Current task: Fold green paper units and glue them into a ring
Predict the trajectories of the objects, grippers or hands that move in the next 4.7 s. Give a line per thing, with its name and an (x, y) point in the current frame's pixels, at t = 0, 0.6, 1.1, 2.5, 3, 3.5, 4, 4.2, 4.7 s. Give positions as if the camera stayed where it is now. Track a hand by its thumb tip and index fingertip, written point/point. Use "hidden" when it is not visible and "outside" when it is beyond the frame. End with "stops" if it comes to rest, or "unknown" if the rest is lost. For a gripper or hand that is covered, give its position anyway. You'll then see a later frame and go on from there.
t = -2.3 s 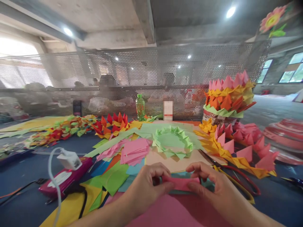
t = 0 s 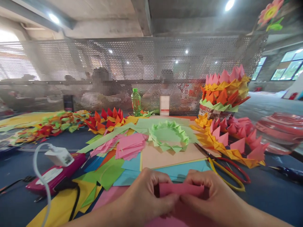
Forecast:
small folded pink paper: (181, 190) (172, 172) (172, 172) (180, 175) (183, 170) (180, 182) (182, 188) (180, 189) (179, 193)
left hand: (177, 200)/(173, 206) (174, 181)/(164, 188) (172, 179)/(163, 186) (172, 187)/(164, 196) (164, 168)/(160, 171) (172, 182)/(170, 180) (173, 191)/(165, 197) (177, 194)/(167, 200) (171, 186)/(166, 182)
right hand: (182, 195)/(189, 206) (185, 177)/(192, 186) (187, 175)/(194, 183) (186, 179)/(191, 189) (189, 175)/(198, 184) (186, 181)/(192, 187) (186, 194)/(184, 176) (189, 191)/(189, 194) (199, 186)/(193, 204)

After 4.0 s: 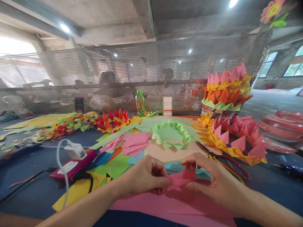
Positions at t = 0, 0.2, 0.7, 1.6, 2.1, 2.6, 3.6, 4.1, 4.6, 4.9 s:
small folded pink paper: (182, 180) (180, 181) (179, 184) (180, 170) (181, 174) stops
left hand: (173, 183)/(166, 188) (177, 185)/(168, 190) (172, 179)/(167, 175) (176, 195)/(180, 192) (176, 196)/(182, 198) (175, 194)/(185, 192) (176, 195)/(184, 190) (183, 211)/(182, 196) (183, 210)/(178, 199) (183, 206)/(179, 200)
right hand: (185, 185)/(184, 170) (188, 182)/(188, 185) (197, 179)/(191, 193) (195, 172)/(189, 181) (189, 186)/(191, 195) (188, 182)/(194, 188) (189, 181)/(193, 187) (189, 182)/(193, 187) (189, 182)/(191, 183) (195, 183)/(188, 177)

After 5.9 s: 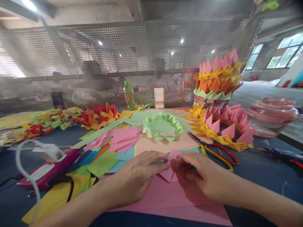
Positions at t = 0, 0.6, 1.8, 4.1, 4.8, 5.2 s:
small folded pink paper: (171, 167) (173, 172) (171, 173) (167, 173) (170, 180) (171, 187)
left hand: (153, 173)/(172, 170) (167, 182)/(168, 188) (163, 184)/(163, 186) (159, 189)/(154, 198) (158, 169)/(168, 161) (165, 172)/(174, 164)
right hand: (190, 176)/(180, 174) (189, 176)/(179, 183) (196, 196)/(183, 213) (186, 196)/(190, 213) (191, 174)/(172, 179) (187, 170)/(175, 179)

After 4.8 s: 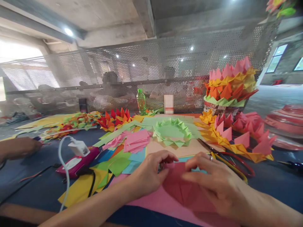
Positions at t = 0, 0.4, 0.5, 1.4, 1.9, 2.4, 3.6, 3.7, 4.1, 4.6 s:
small folded pink paper: (179, 182) (180, 189) (178, 180) (177, 179) (180, 181) (181, 182) (183, 183) (183, 183) (182, 183) (180, 182)
left hand: (167, 172)/(177, 165) (174, 174)/(183, 167) (174, 170)/(180, 157) (168, 175)/(176, 180) (169, 185)/(183, 194) (177, 195)/(185, 202) (177, 189)/(177, 191) (177, 189)/(177, 190) (179, 188)/(179, 186) (174, 182)/(172, 171)
right hand: (200, 179)/(181, 181) (195, 174)/(184, 182) (195, 173)/(189, 180) (185, 186)/(187, 192) (195, 192)/(187, 195) (204, 200)/(193, 212) (211, 201)/(194, 215) (211, 201)/(189, 212) (205, 206)/(193, 218) (206, 208)/(194, 220)

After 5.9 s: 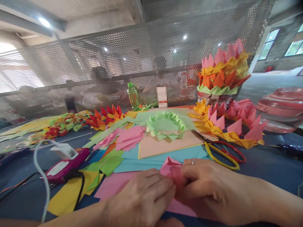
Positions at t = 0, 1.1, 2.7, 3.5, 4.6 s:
left hand: outside/(178, 197) outside/(180, 200) (187, 222)/(179, 200) (182, 222)/(179, 200) (164, 157)/(169, 159)
right hand: (198, 198)/(190, 210) (174, 178)/(184, 181) (177, 176)/(183, 168) (176, 185)/(183, 170) (175, 166)/(177, 164)

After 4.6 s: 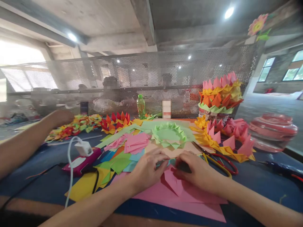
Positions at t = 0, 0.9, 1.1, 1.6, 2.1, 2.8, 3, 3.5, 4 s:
small folded pink paper: (173, 180) (181, 176) (182, 176) (181, 178) (180, 173) (174, 162) (175, 162) (179, 166) (171, 167)
left hand: (168, 161)/(172, 163) (175, 167)/(175, 162) (176, 168)/(176, 163) (176, 169)/(177, 163) (175, 168)/(175, 160) (171, 160)/(171, 157) (170, 160)/(171, 157) (174, 167)/(173, 163) (170, 167)/(170, 160)
right hand: (176, 171)/(179, 170) (175, 164)/(177, 164) (176, 164)/(177, 165) (176, 165)/(177, 165) (178, 154)/(176, 160) (178, 155)/(177, 159) (177, 156)/(178, 161) (178, 156)/(176, 155) (184, 172)/(175, 178)

